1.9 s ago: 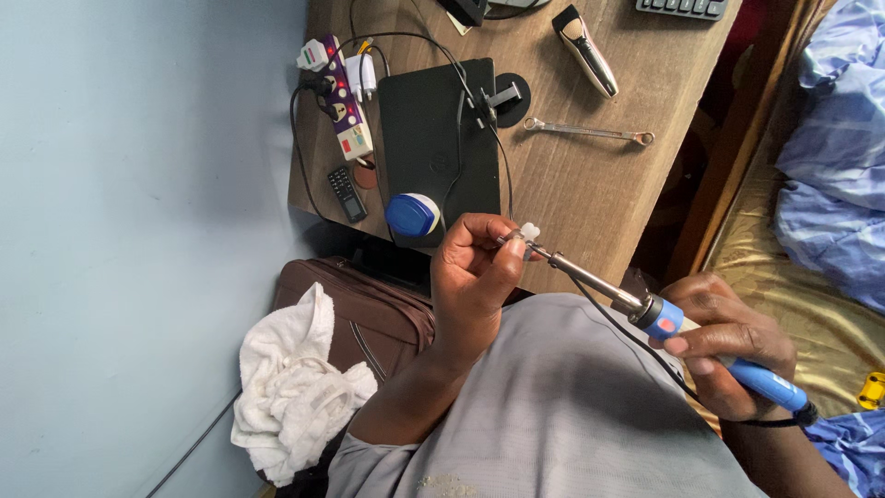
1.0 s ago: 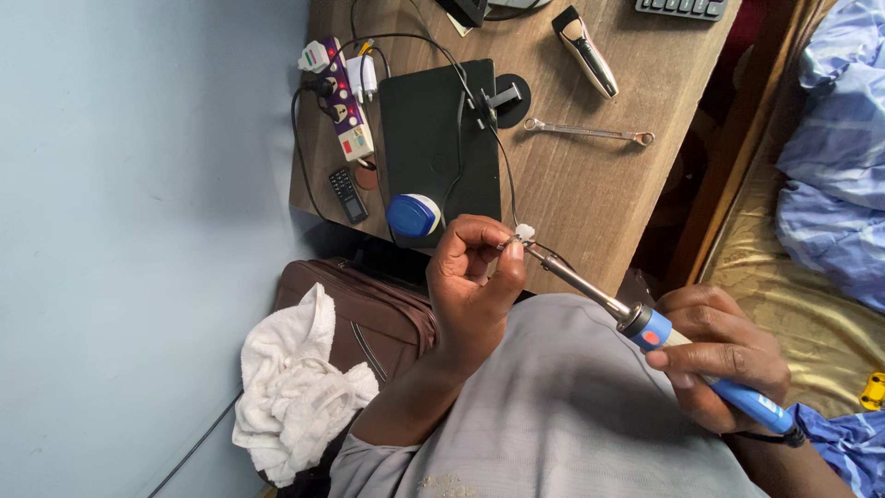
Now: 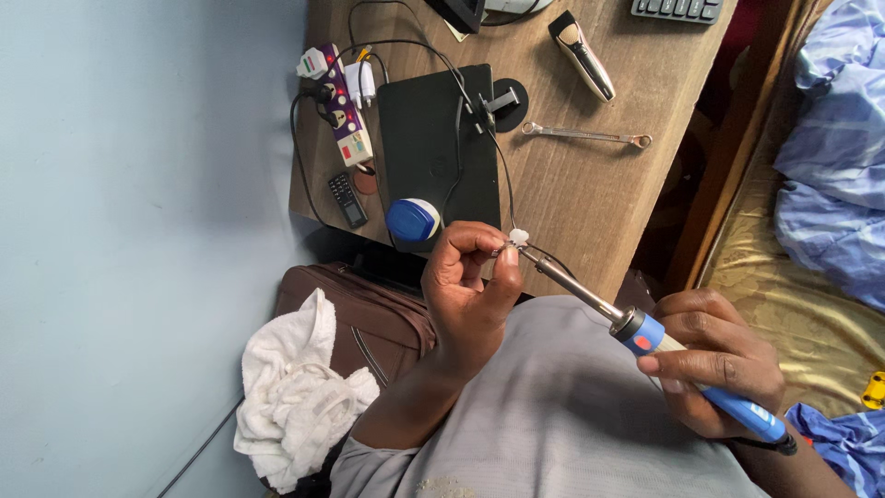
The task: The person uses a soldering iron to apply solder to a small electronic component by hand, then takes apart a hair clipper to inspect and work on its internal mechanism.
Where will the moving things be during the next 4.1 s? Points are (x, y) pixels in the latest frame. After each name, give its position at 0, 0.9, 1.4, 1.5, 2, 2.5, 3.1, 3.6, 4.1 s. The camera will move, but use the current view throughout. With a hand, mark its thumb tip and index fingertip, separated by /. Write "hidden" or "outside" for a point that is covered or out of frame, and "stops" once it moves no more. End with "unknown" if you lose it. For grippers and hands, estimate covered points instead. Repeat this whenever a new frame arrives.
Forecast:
blue-handled soldering iron: (644, 338) (655, 335) (653, 245) (621, 235) (596, 218) (602, 220) (674, 245) (681, 167) (574, 154)
small white and metal clipper blade piece: (517, 241) (519, 243) (533, 244) (541, 248) (552, 251) (554, 252) (509, 242) (484, 238) (478, 250)
left hand: (509, 256)/(500, 249) (511, 256)/(499, 246) (518, 253)/(511, 248) (525, 256)/(520, 249) (543, 266)/(529, 257) (543, 268)/(529, 263) (500, 256)/(493, 247) (472, 248)/(468, 238) (463, 257)/(463, 245)
right hand: (657, 361)/(645, 357) (675, 368)/(661, 354) (650, 304)/(667, 265) (601, 278)/(624, 243) (563, 264)/(601, 234) (580, 271)/(609, 233) (677, 288)/(684, 267) (670, 194)/(688, 188) (564, 173)/(583, 167)

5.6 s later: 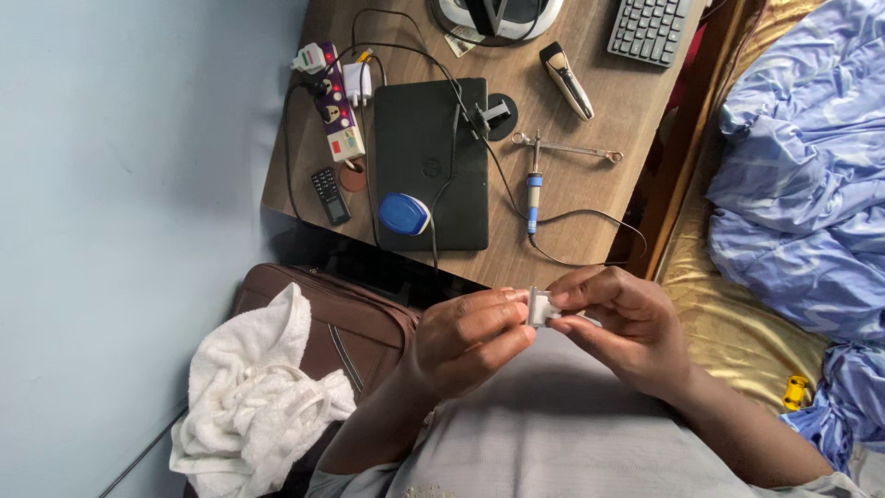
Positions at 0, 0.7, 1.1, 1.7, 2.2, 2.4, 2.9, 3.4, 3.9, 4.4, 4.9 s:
small white and metal clipper blade piece: (541, 308) (591, 286) hidden hidden hidden (657, 199) (586, 336) (575, 348) (654, 321) (706, 317) (762, 292)
black and silver hair clipper: (567, 82) (567, 82) (567, 82) (532, 79) (605, 106) (665, 180) (545, 362) (549, 367) (667, 325) (743, 345) (821, 320)
left hand: (534, 329)/(527, 328) (579, 293)/(573, 282) (604, 220)/(599, 217) (549, 99)/(502, 79) (586, 140)/(585, 129) (627, 203)/(629, 190) (545, 375)/(545, 340) (541, 377)/(539, 341) (619, 346)/(621, 321) (674, 357)/(659, 314) (735, 329)/(721, 295)
right hand: (566, 326)/(562, 306) (596, 298)/(599, 268) (671, 218)/(669, 208) (757, 203)/(764, 194) (745, 196)/(724, 193) (700, 219)/(676, 219) (570, 359)/(557, 323) (554, 376)/(546, 334) (628, 347)/(620, 318) (687, 351)/(657, 310) (739, 324)/(704, 285)

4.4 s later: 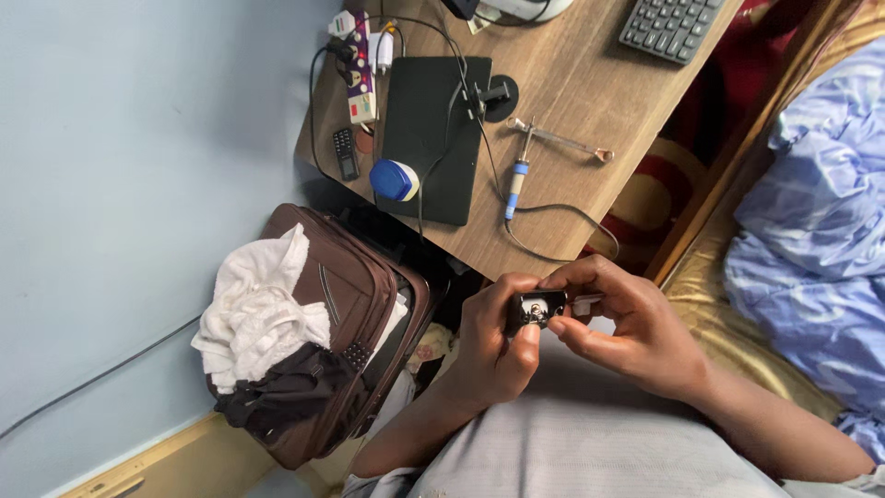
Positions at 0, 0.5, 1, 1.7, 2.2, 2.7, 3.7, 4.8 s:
small white and metal clipper blade piece: (584, 304) (638, 293) (624, 295) (607, 297) hidden hidden hidden hidden
black and silver hair clipper: (535, 311) (590, 300) (463, 295) (543, 304) (491, 275) (400, 236) (434, 225) (462, 224)
left hand: (533, 327)/(539, 289) (579, 313)/(596, 285) (452, 289)/(472, 261) (549, 310)/(559, 286) (488, 284)/(504, 232) (384, 222)/(412, 197) (351, 80)/(353, 89) (362, 91)/(353, 88)
right hand: (554, 327)/(547, 289) (605, 315)/(592, 276) (727, 258)/(728, 228) (584, 316)/(571, 287) (518, 312)/(517, 264) (433, 270)/(438, 245) (447, 263)/(458, 243) (473, 248)/(484, 241)

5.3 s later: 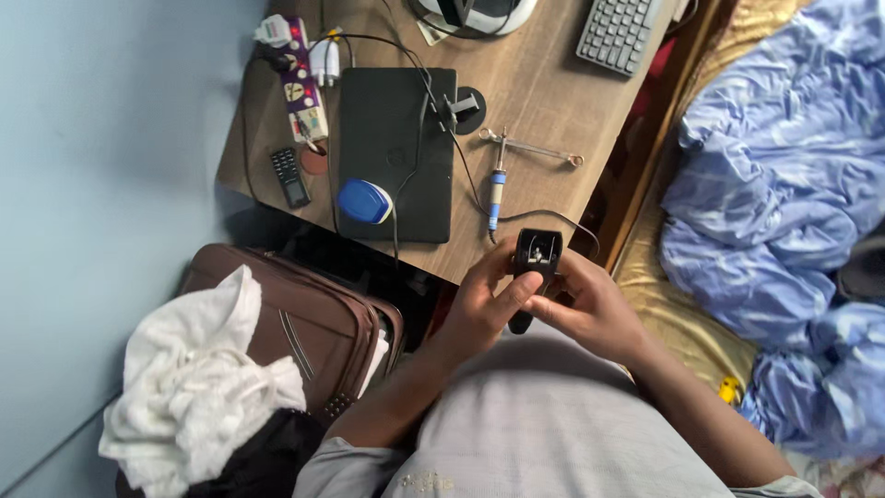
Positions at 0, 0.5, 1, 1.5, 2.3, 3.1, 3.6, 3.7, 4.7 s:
small white and metal clipper blade piece: hidden hidden hidden (731, 292) (743, 270) (733, 256) (741, 279) stops
black and silver hair clipper: (532, 273) (609, 323) (709, 323) (685, 310) (690, 302) (737, 290) (737, 297) (730, 299) (728, 300)
left hand: (537, 275)/(549, 257) (612, 343)/(611, 299) (719, 348)/(696, 305) (694, 325)/(687, 294) (701, 319)/(689, 279) (758, 314)/(717, 248) (754, 322)/(729, 254) (748, 324)/(724, 257) (728, 320)/(730, 260)
right hand: (526, 301)/(521, 263) (653, 337)/(642, 300) (702, 330)/(681, 289) (709, 330)/(694, 277) (748, 296)/(733, 260) (757, 253)/(737, 235) (761, 281)/(751, 264) stops

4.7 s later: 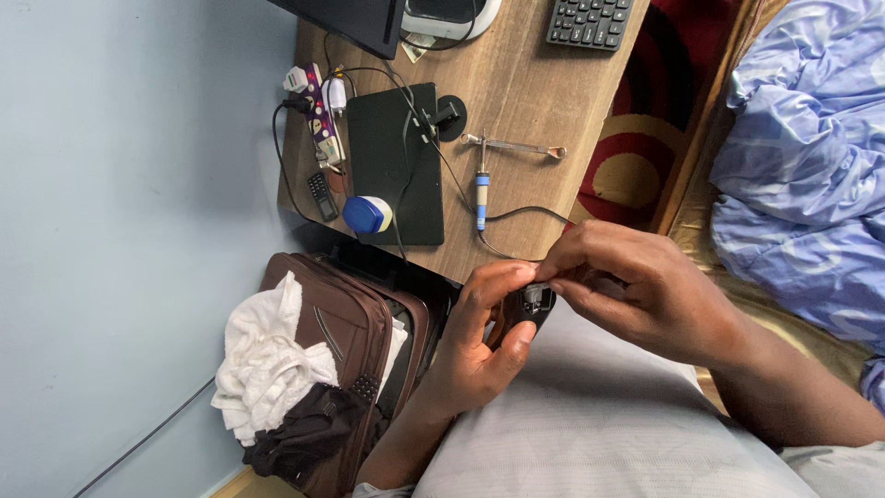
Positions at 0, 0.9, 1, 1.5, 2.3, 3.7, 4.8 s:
small white and metal clipper blade piece: (535, 293) (538, 290) (538, 290) (549, 278) (540, 287) (527, 301) (525, 311)
left hand: (530, 329)/(526, 272) (525, 329)/(527, 271) (528, 330)/(527, 268) (533, 329)/(519, 258) (531, 324)/(519, 260) (539, 317)/(528, 280) (532, 314)/(532, 294)
right hand: (558, 296)/(547, 280) (556, 295)/(539, 258) (554, 289)/(537, 256) (567, 276)/(548, 250) (567, 288)/(560, 277) (547, 304)/(536, 280) (549, 321)/(542, 299)

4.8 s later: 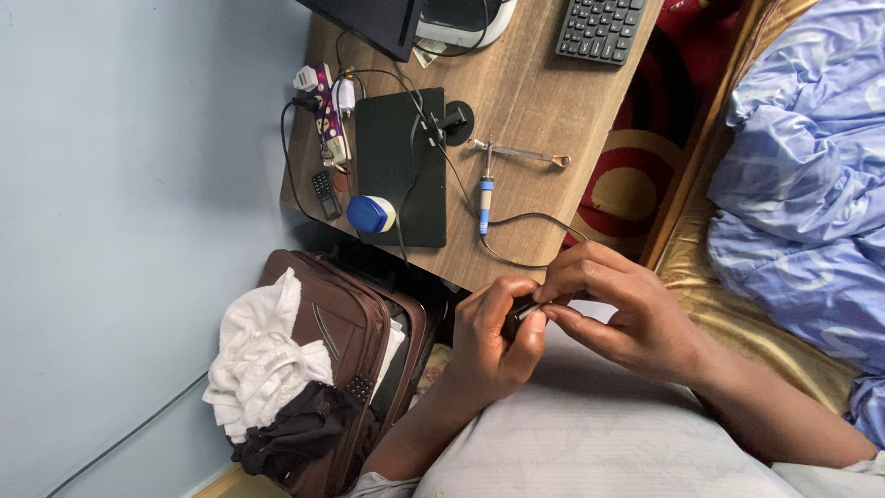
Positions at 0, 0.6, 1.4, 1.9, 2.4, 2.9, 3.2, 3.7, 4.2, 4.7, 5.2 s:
small white and metal clipper blade piece: (530, 310) (532, 310) (536, 342) (659, 316) (632, 228) (567, 229) (550, 211) (541, 214) (561, 148) (599, 93) outside
black and silver hair clipper: (519, 317) (522, 316) (474, 351) (424, 323) (457, 280) (503, 266) (504, 263) (500, 289) (551, 235) (585, 129) (502, 79)
left hand: (537, 313)/(536, 294) (536, 318)/(537, 293) (490, 358)/(488, 322) (429, 310)/(431, 287) (456, 264)/(449, 238) (519, 263)/(506, 243) (520, 260)/(500, 238) (519, 292)/(497, 262) (578, 229)/(544, 210) (604, 111)/(576, 115) (520, 77)/(498, 60)
right hand: (553, 321)/(546, 299) (553, 320)/(545, 296) (558, 323)/(552, 324) (710, 306)/(692, 313) (666, 208)/(657, 212) (579, 203)/(578, 213) (562, 185)/(551, 192) (546, 189)/(548, 199) (557, 116)/(551, 129) (600, 63)/(592, 72) outside

